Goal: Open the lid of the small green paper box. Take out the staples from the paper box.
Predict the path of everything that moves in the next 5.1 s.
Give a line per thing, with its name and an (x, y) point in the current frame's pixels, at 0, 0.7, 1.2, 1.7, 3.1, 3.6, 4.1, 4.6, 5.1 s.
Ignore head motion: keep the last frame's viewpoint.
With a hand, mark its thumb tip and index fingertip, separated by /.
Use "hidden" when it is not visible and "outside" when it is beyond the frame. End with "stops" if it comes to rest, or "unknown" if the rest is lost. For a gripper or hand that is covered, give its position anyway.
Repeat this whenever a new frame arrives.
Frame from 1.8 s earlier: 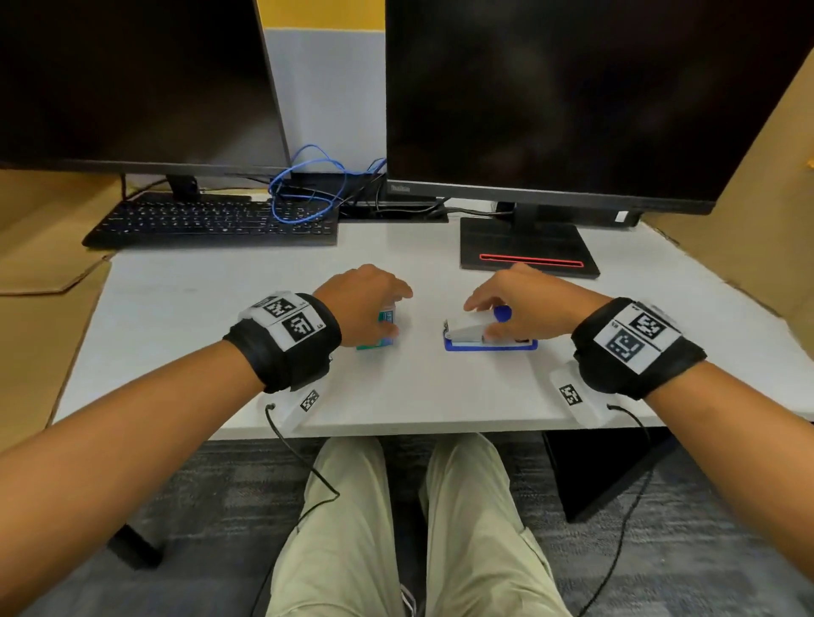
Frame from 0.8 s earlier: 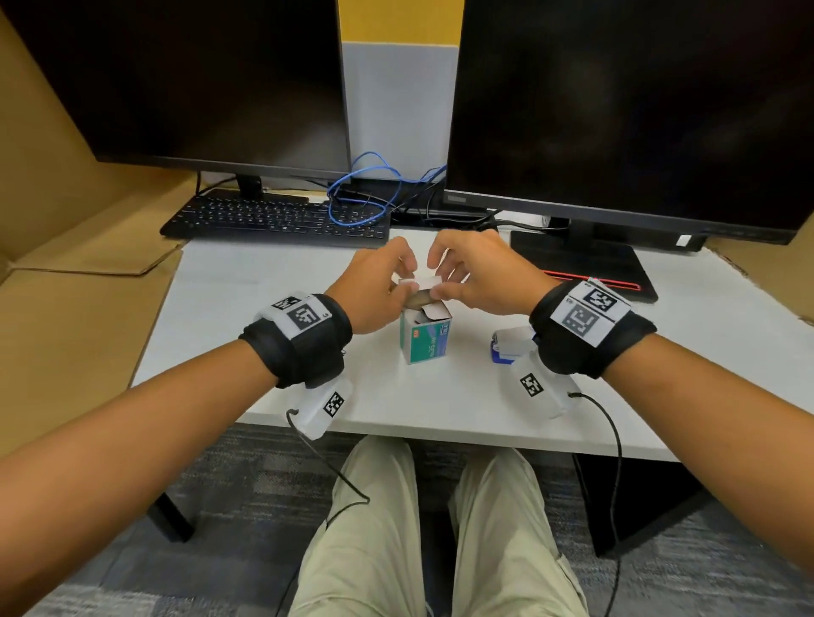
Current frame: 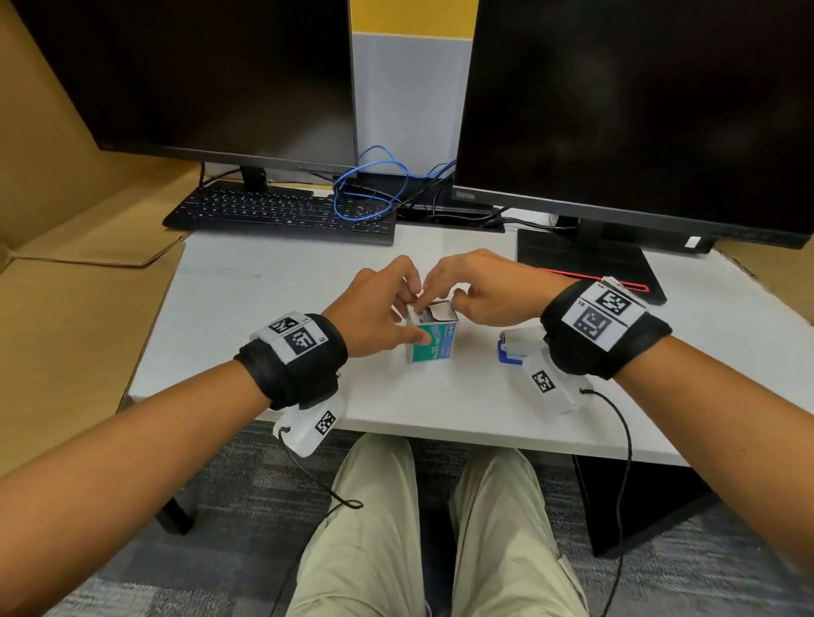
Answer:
small green paper box: (432, 333) (433, 334) (430, 335) (432, 334) (431, 333) (433, 333) (435, 334) (434, 334) (405, 316)
strip of metal staples: hidden hidden hidden (448, 301) (477, 292) (480, 293) (484, 278) (484, 296) (513, 298)
left hand: (431, 338)/(414, 296) (427, 337)/(419, 305) (426, 335)/(407, 313) (427, 336)/(415, 308) (432, 322)/(425, 284) (433, 322)/(432, 274) (433, 309)/(427, 296) (434, 323)/(426, 319) (397, 308)/(393, 304)
right hand: (458, 296)/(419, 312) (453, 306)/(442, 302) (421, 318)/(436, 301) (442, 275)/(435, 268) (443, 315)/(434, 313) (445, 323)/(441, 319) (444, 305)/(446, 296) (444, 316)/(439, 311) (487, 339)/(485, 316)

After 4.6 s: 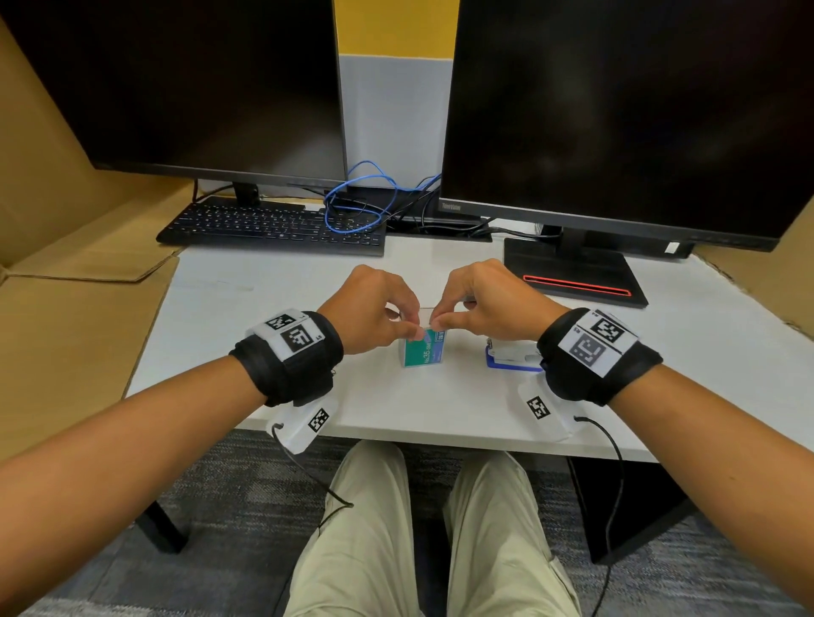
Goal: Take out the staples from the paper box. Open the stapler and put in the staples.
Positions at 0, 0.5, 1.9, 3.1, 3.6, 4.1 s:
small green paper box: (422, 341) (394, 325) (381, 311) stops
blue and white stapler: (518, 355) (518, 355) (601, 365) (530, 370) (541, 367) (556, 364)
strip of metal staples: (469, 303) (498, 304) hidden (579, 325) (577, 322) (554, 315)
left hand: (422, 330)/(414, 326) (386, 316)/(382, 313) (563, 346)/(567, 327) (426, 363)/(422, 355) (479, 376)/(498, 345) (481, 390)/(511, 349)
right hand: (431, 323)/(426, 318) (473, 344)/(472, 323) (564, 363)/(555, 319) (556, 353)/(545, 344) (551, 355)/(542, 333) (537, 325)/(530, 311)

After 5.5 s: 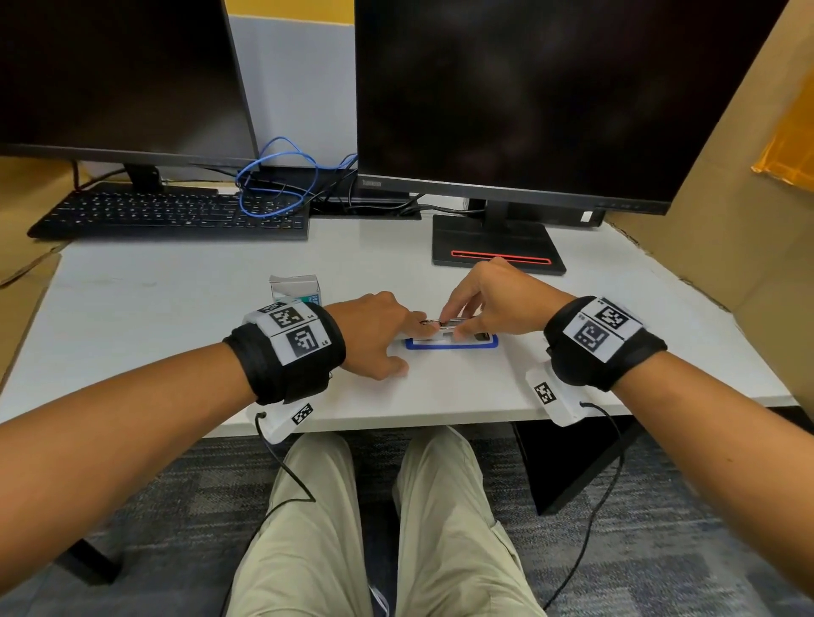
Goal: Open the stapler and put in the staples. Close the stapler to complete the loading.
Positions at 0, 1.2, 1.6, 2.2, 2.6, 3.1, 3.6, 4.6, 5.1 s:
small green paper box: (296, 294) (296, 294) (296, 294) (296, 294) (296, 294) (296, 301) (296, 308) (317, 282) (319, 264)
blue and white stapler: (449, 337) (442, 331) (443, 324) (453, 331) (449, 333) (425, 321) (403, 319) (379, 292) (373, 273)
left hand: (409, 367)/(434, 325) (385, 311)/(384, 287) (441, 301)/(427, 271) (453, 326)/(446, 306) (440, 331)/(444, 302) (352, 300)/(349, 262) (287, 300)/(277, 300) (304, 271)/(303, 272) (312, 253)/(307, 255)
right hand: (452, 331)/(439, 318) (476, 327)/(467, 325) (473, 328)/(463, 326) (473, 331)/(474, 293) (466, 322)/(455, 306) (446, 313)/(435, 297) (420, 308)/(412, 290) (374, 295)/(380, 269) (368, 273)/(377, 252)

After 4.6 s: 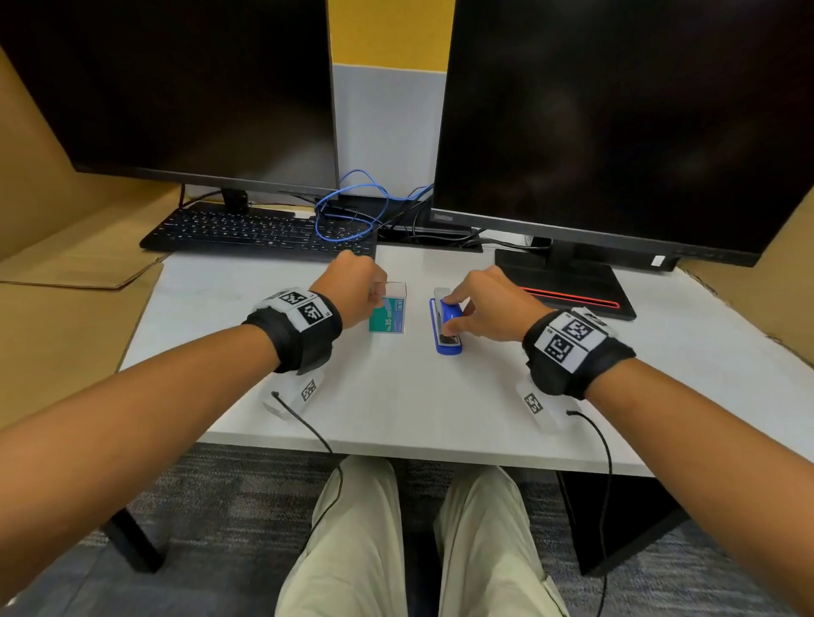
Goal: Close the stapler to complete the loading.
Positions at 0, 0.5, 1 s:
small green paper box: (388, 309) (390, 292) (365, 290)
blue and white stapler: (446, 323) (440, 303) (457, 303)
left hand: (377, 298)/(375, 298) (384, 280)/(378, 282) (353, 280)/(351, 283)
right hand: (443, 326)/(448, 300) (436, 304)/(444, 284) (454, 304)/(466, 287)

